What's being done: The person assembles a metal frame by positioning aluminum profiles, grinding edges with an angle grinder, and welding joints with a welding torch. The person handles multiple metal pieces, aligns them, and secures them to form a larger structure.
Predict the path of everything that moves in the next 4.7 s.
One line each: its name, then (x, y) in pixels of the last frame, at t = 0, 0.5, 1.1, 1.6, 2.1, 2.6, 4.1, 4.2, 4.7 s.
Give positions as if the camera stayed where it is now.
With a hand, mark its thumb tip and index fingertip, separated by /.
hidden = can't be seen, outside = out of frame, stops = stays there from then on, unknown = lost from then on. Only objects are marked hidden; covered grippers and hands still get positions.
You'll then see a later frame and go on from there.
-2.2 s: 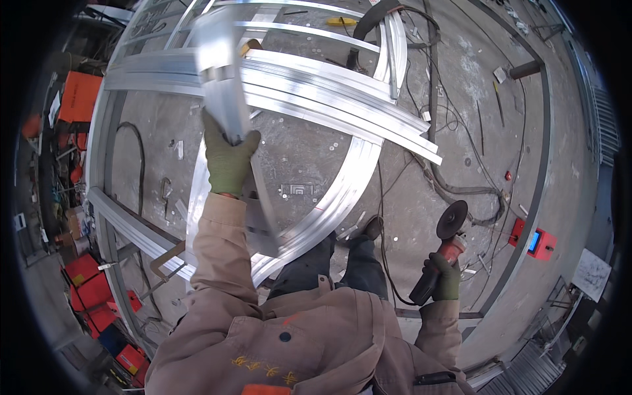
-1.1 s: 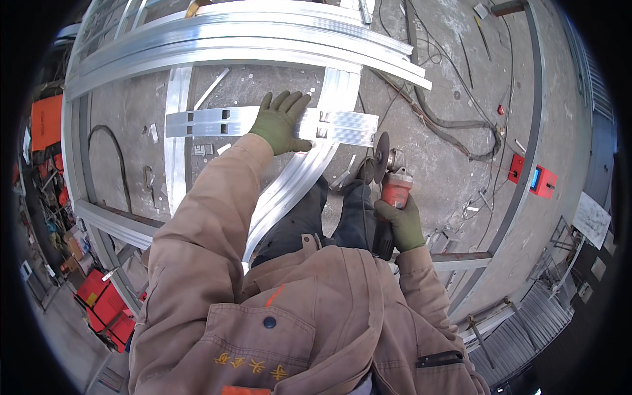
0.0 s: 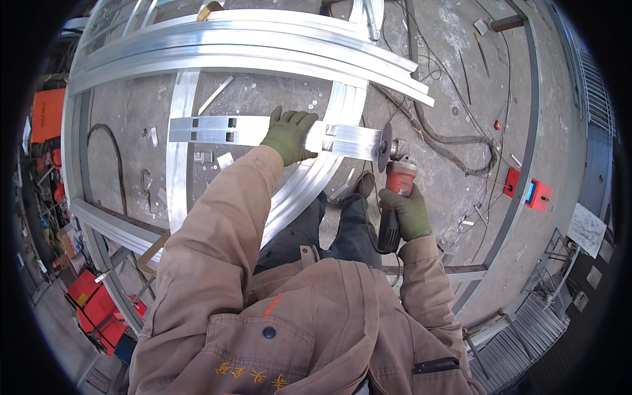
red and black angle grinder: (399, 184) (399, 190) (397, 183) (405, 190) (405, 172) (406, 175) (411, 178) (409, 176) (405, 168)
right hand: (383, 190)/(393, 182) (384, 198)/(393, 189) (381, 191)/(391, 183) (390, 199)/(398, 190) (390, 181)/(398, 173) (391, 185)/(400, 177) (394, 184)/(403, 180) (392, 183)/(401, 179) (390, 177)/(397, 171)

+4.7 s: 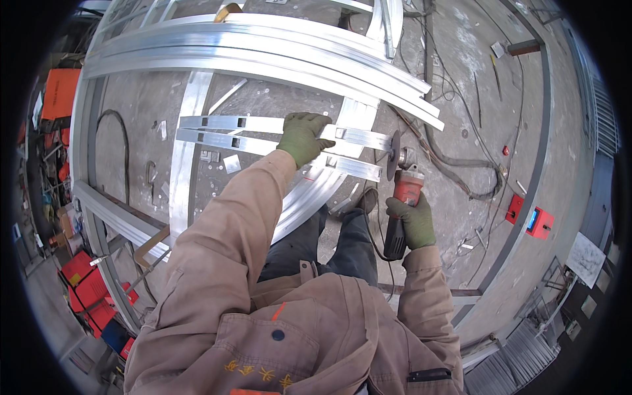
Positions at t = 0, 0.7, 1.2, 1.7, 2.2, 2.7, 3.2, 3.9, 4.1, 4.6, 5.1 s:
red and black angle grinder: (407, 191) (407, 190) (416, 211) (411, 193) (407, 184) (408, 185) (405, 217) (394, 217) (394, 217) (396, 231) (397, 219)
left hand: (331, 143)/(329, 121) (332, 144)/(329, 122) (333, 142)/(327, 120) (331, 135)/(332, 119) (333, 136)/(334, 119) (332, 136)/(334, 119) (322, 165)/(317, 140) (326, 165)/(317, 147) (327, 166)/(318, 148) (326, 166)/(318, 147) (317, 164)/(316, 147)
right hand: (390, 198)/(399, 192) (391, 198)/(400, 189) (401, 216)/(409, 211) (395, 201)/(404, 190) (391, 193)/(398, 187) (391, 194)/(400, 185) (390, 225)/(400, 217) (376, 225)/(386, 215) (376, 226)/(387, 216) (377, 240)/(388, 230) (380, 229)/(390, 218)

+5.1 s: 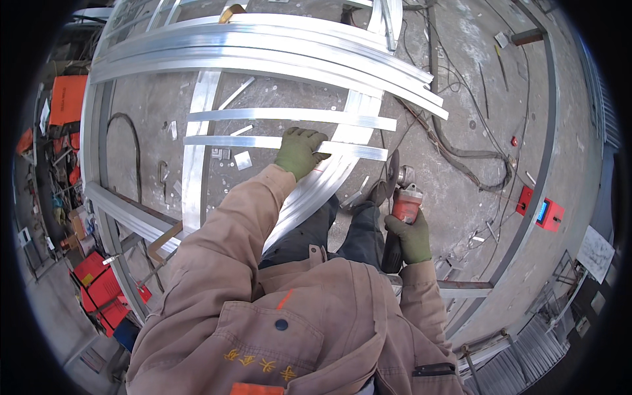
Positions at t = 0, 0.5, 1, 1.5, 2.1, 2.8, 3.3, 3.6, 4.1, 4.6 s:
red and black angle grinder: (405, 207) (403, 205) (404, 212) (402, 214) (401, 217) (400, 217) (403, 207) (402, 207) (422, 228) (464, 228)
left hand: (326, 156)/(324, 139) (329, 156)/(326, 140) (329, 155)/(328, 139) (330, 155)/(327, 139) (322, 169)/(322, 145) (326, 165)/(327, 142) (326, 165)/(326, 143) unknown
right hand: (388, 217)/(398, 207) (385, 213)/(396, 204) (387, 222)/(397, 211) (385, 223)/(395, 213) (384, 225)/(395, 216) (383, 225)/(394, 215) (388, 216)/(397, 208) (386, 216)/(396, 208) (407, 233)/(414, 227) (465, 218)/(453, 213)

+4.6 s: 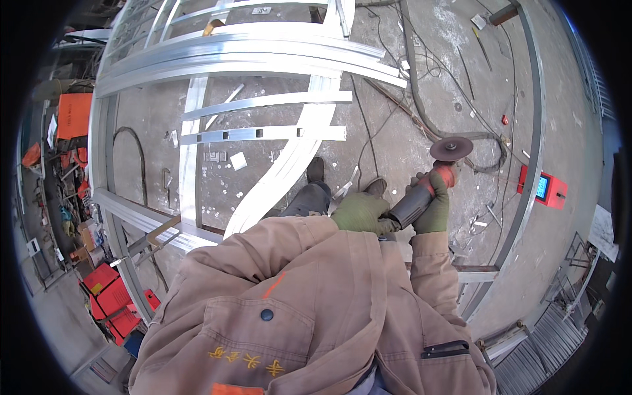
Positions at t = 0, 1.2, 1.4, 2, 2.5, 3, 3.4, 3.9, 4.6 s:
red and black angle grinder: (434, 184) (457, 187) (452, 196) (473, 234) (515, 235) (517, 203) (526, 161) (526, 159) (508, 191)
left hand: (389, 229)/(380, 216) (405, 216)/(405, 208) (398, 223)/(399, 215) (409, 234)/(414, 216) (462, 244)/(460, 222) (473, 230)/(470, 213) (493, 203)/(487, 190) (486, 202)/(468, 188) (430, 188)/(428, 185)
right hand: (434, 174)/(424, 174) (451, 175)/(435, 176) (447, 187)/(432, 186) (458, 214)/(442, 205) (498, 219)/(484, 211) (504, 199)/(489, 192) (516, 175)/(502, 165) (491, 174)/(479, 173) (485, 203)/(482, 205)

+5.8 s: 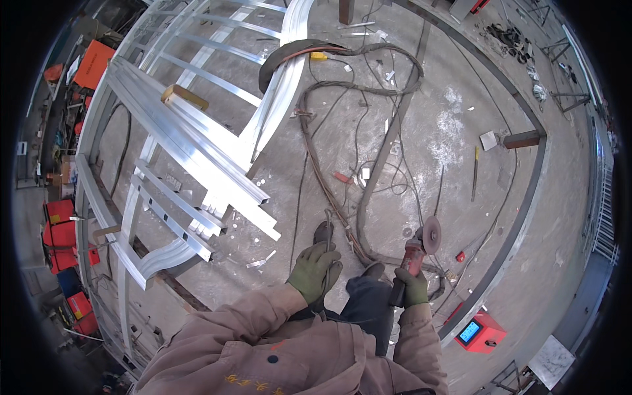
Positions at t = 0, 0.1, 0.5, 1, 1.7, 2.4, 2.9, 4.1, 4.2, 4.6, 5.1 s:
red and black angle grinder: (413, 259) (421, 251) (450, 208) (465, 181) (445, 175) (433, 175) stops
short aluminum profile with square holes: (174, 198) (174, 198) (174, 198) (174, 198) (174, 198) (174, 198) (174, 198) (180, 245) (187, 272) (322, 221) (365, 269)
short aluminum profile with square holes: (167, 217) (167, 217) (167, 217) (167, 217) (167, 217) (167, 217) (167, 217) (184, 255) (194, 283) (341, 235) (375, 294)
left hand: (337, 265)/(337, 253) (347, 258)/(348, 247) (445, 203)/(446, 186) (372, 254)/(360, 248) (376, 261)/(365, 251) (288, 279)/(283, 280) (201, 252)/(210, 249) (230, 288)/(197, 263) (247, 292)/(210, 249) (327, 307)/(280, 257) (354, 327)/(311, 282)
right hand: (399, 270)/(404, 266) (406, 262)/(410, 258) (434, 221)/(433, 224) (452, 176)/(454, 175) (444, 183)/(448, 179) (358, 208)/(357, 199) (207, 232)/(207, 210) (264, 264)/(252, 225) (292, 277)/(265, 235) (447, 233)/(477, 160) (479, 261)/(460, 223)

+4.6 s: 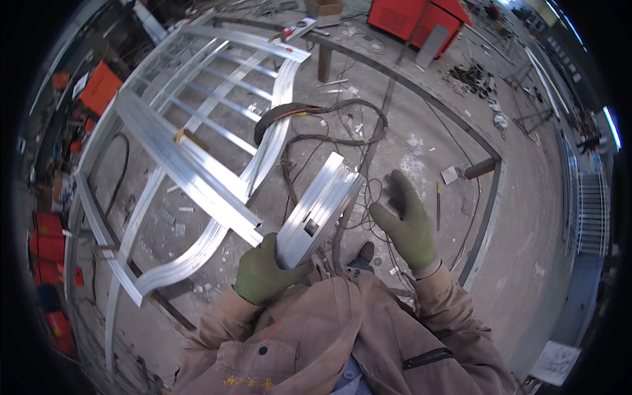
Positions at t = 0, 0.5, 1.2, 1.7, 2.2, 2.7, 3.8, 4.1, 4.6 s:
short aluminum profile with square holes: (304, 220) (326, 234) (299, 251) (309, 250) (321, 256) (237, 281) (176, 251) stops
short aluminum profile with square holes: (316, 231) (335, 253) (315, 269) (326, 268) (334, 268) (249, 290) (182, 260) stops
welding torch with thick sleeved cable: (267, 120) (267, 120) (267, 120) (267, 120) (267, 120) (267, 120) (267, 120) (261, 142) (257, 120)
left hand: (309, 271)/(279, 242) (327, 284)/(299, 248) (280, 256)/(286, 253) (310, 268)/(307, 251) (333, 269)/(310, 244) (269, 275)/(240, 248) (199, 263)/(175, 245) (220, 271)/(199, 260) (225, 257)/(208, 243)
right hand: (367, 209)/(384, 175) (381, 215)/(375, 205) (367, 218)/(365, 202) (375, 212)/(374, 200) (373, 198)/(369, 194) (294, 210)/(297, 212) (244, 145)/(244, 136) (260, 135)/(263, 132) (259, 118)/(262, 116)

